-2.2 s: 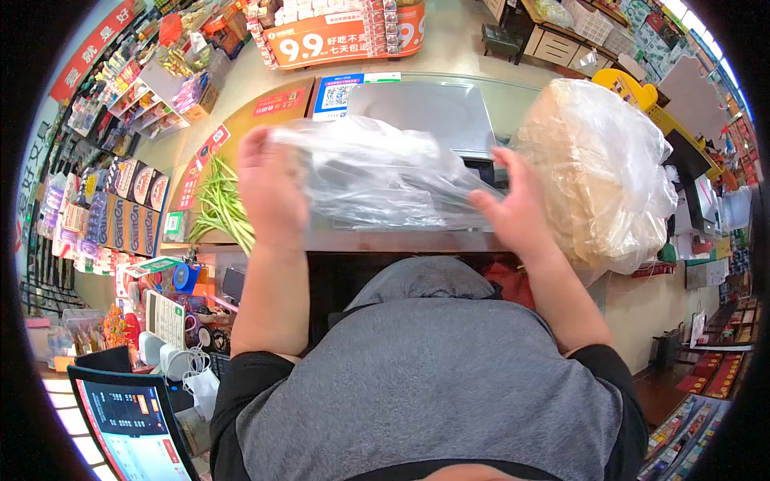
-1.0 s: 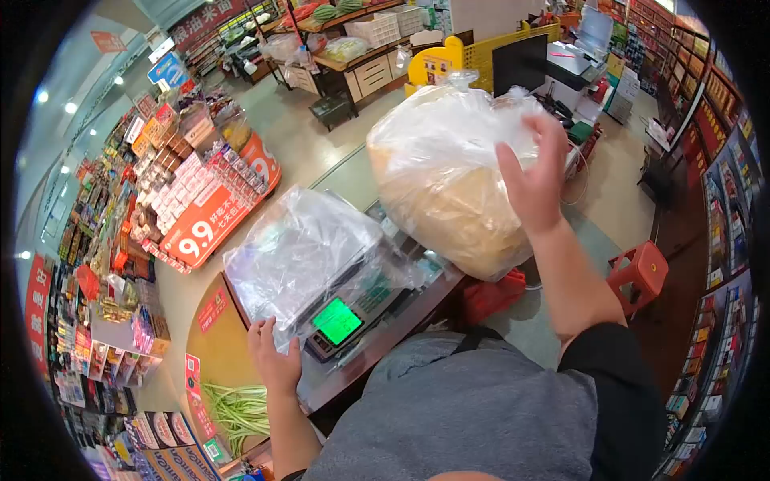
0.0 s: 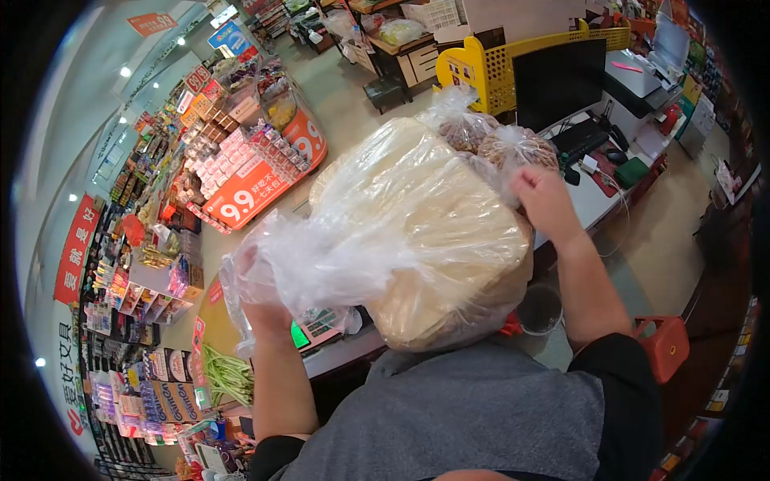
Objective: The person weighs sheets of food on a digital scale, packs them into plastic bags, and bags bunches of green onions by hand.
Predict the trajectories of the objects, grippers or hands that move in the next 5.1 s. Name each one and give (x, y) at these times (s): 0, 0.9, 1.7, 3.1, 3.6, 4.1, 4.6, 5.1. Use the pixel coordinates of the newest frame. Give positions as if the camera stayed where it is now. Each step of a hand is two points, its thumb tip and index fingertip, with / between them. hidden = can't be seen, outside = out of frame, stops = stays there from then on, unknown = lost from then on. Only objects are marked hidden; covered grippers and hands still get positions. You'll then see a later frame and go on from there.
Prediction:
large plastic bag of tofu sheets: (421, 234) (259, 332) (259, 332) (259, 332) (374, 257) (319, 317) (419, 239) (381, 230)
left hand: (255, 266)/(252, 247) (244, 322)/(266, 319) (266, 353)/(261, 347) (383, 407)/(389, 403) (359, 330)/(357, 320) (377, 375)/(385, 346) (361, 352)/(368, 326) (229, 221)/(225, 195)
right hand: (512, 179)/(513, 183) (304, 330)/(304, 309) (274, 351)/(279, 316) (417, 299)/(361, 195) (367, 340)/(355, 285) (412, 445)/(394, 413) (562, 271)/(569, 254) (453, 86)/(433, 87)

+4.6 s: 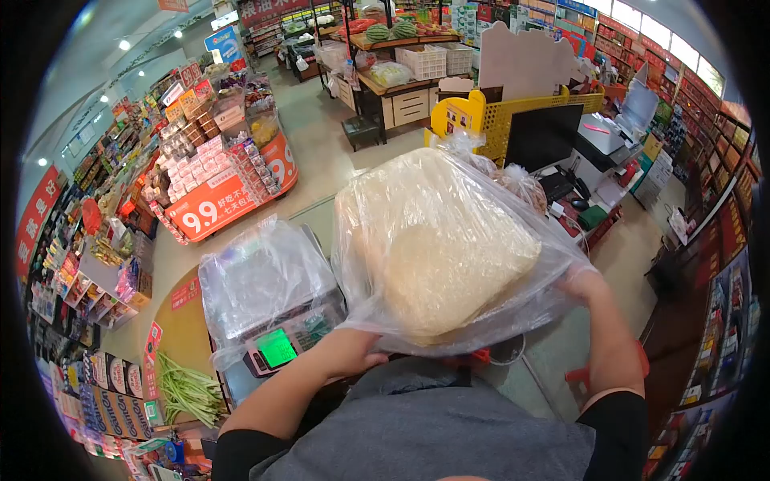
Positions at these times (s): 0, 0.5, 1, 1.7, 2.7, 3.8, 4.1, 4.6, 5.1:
large plastic bag of tofu sheets: (445, 247) (427, 230) (442, 240) (434, 265) (425, 279) (439, 243) (442, 238) (434, 253) (434, 253)
thick stack of tofu sheets: (439, 247) (439, 247) (439, 247) (431, 267) (429, 259) (409, 194) (354, 185) (193, 262) (259, 285)
left hand: (380, 356)/(385, 330) (274, 196)/(266, 171) (366, 272)/(381, 273) (380, 341)/(377, 335) (380, 364)/(386, 356) (370, 305)/(341, 268) (356, 272)/(337, 240) (295, 388)/(298, 373) (271, 388)/(273, 375)
right hand: (554, 279)/(557, 267) (492, 126)/(471, 125) (491, 211)/(488, 200) (499, 290)/(505, 254) (469, 251)/(471, 243) (490, 76)/(476, 66) outside (232, 185)/(241, 182) (242, 236)/(245, 207)

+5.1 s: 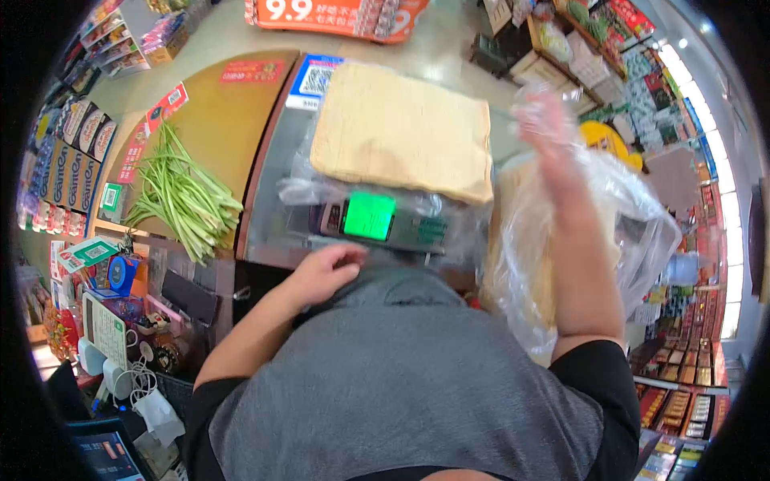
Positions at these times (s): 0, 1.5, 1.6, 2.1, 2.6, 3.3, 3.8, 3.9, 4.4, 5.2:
thin batch of tofu sheets: hidden (568, 230) (570, 230) (562, 235) (689, 213) (726, 144) (417, 45) (396, 74) (395, 133) (373, 119)
left hand: (355, 271)/(362, 254) (443, 270)/(439, 248) (444, 277)/(440, 258) (414, 291)/(414, 271) (414, 299)/(419, 278) (377, 285)/(375, 266) (372, 279)/(370, 261) (360, 284)/(357, 266) (356, 276)/(354, 260) (423, 289)/(425, 278)
right hand: (527, 119)/(534, 90) (572, 314)/(575, 308) (579, 306)/(581, 301) (594, 310)/(594, 300) (747, 226)/(747, 216) unknown

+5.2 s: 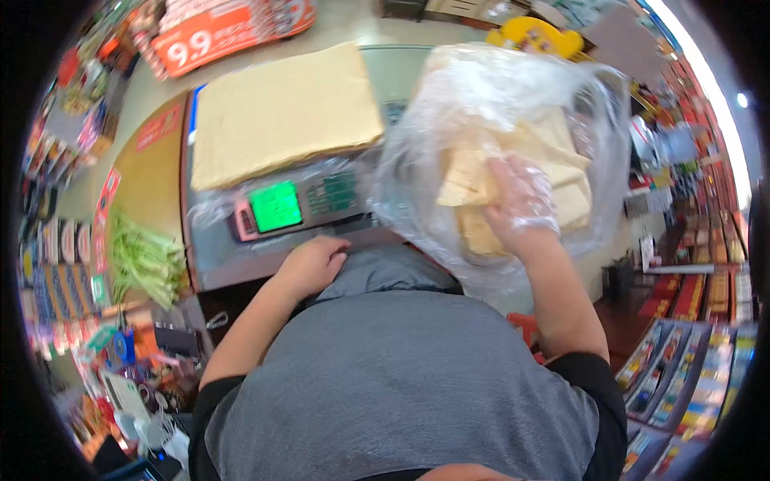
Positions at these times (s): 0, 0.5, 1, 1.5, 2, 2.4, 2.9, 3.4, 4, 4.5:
full tofu sheet: (493, 168) (512, 97) (498, 172) (514, 164) (414, 78) (247, 85) (284, 115) stops
small piece of tofu sheet: hidden hidden hidden hidden hidden hidden (521, 165) (521, 165) (539, 164) (542, 167)
left hand: (344, 258)/(346, 245) (363, 262)/(364, 249) (366, 259)/(366, 247) (338, 267)/(338, 258) (299, 271)/(302, 255) (227, 241)/(233, 226) (258, 233)/(268, 223) (328, 259)/(328, 250) (403, 243)/(399, 235) (414, 241)/(417, 223)
right hand: (491, 206)/(498, 163) (560, 115)/(563, 121) (560, 185)/(558, 152) (575, 152)/(576, 148) unknown

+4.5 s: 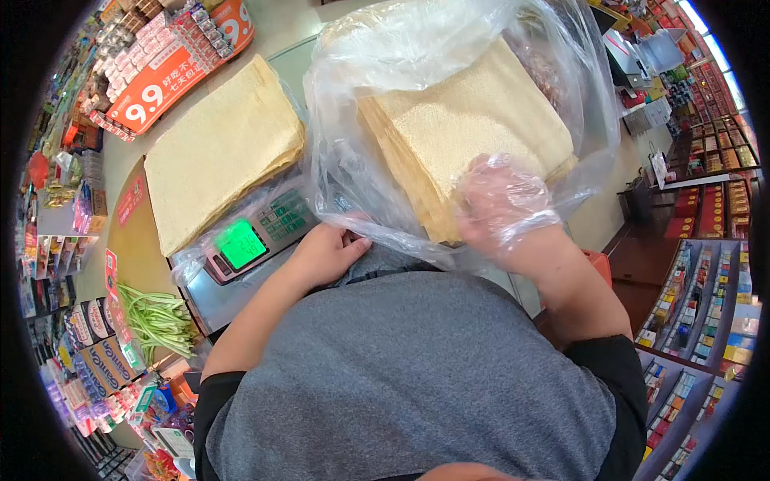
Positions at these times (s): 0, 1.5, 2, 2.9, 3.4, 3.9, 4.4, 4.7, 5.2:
large plastic bag of tofu sheets: (457, 126) (468, 106) (463, 107) (480, 110) stops
full tofu sheet: (223, 150) (223, 150) (223, 150) (209, 150) (179, 137) (164, 154) (172, 148) (206, 152) (191, 168)
small piece of tofu sheet: (475, 126) (514, 100) (523, 105) outside (203, 79) (223, 111) (227, 128) hidden hidden
left hand: (365, 247)/(367, 224) (388, 108)/(390, 88) (378, 110)/(383, 96) (247, 164)/(242, 163) (145, 178)/(159, 148) (135, 194)/(139, 161) (148, 186)/(157, 155) (245, 177)/(241, 156) (139, 188)/(126, 180)
right hand: (475, 204)/(477, 199) (404, 100)/(404, 94) (551, 80)/(553, 75) unknown

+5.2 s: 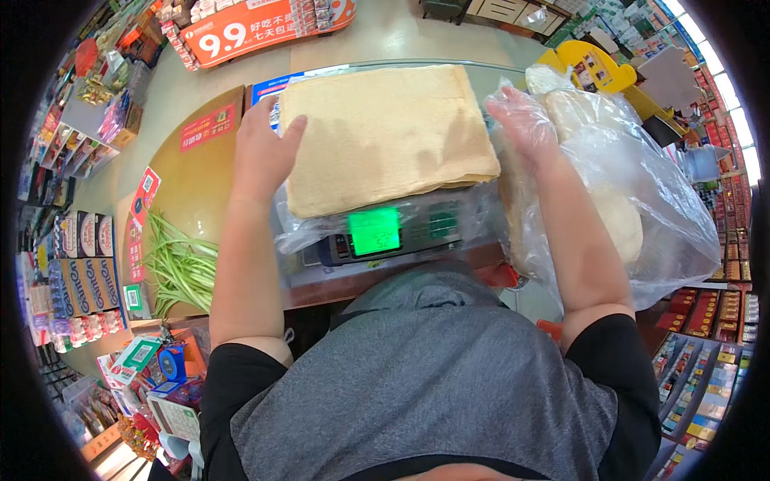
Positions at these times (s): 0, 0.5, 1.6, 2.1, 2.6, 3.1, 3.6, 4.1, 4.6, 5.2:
small clear plastic bag: (331, 226) (307, 221) (506, 138) (413, 131) (390, 118) (411, 237) (515, 470) (417, 237) (360, 220) (616, 324)
thick stack of tofu sheets: (391, 192) (356, 149) (527, 210) hidden hidden hidden (510, 366) (418, 184) (390, 142) (499, 219)
left hand: (300, 118)/(274, 99) (304, 147)/(300, 147) (450, 208)/(445, 162) (273, 110)/(323, 104) (251, 166)/(280, 162) (326, 196)/(336, 188) (400, 225)/(405, 187) (359, 369)/(385, 358) (242, 322)/(252, 332) (493, 167)/(509, 92)
right hand: (488, 106)/(502, 89) (448, 118)/(455, 120) (515, 195)/(479, 189) unknown

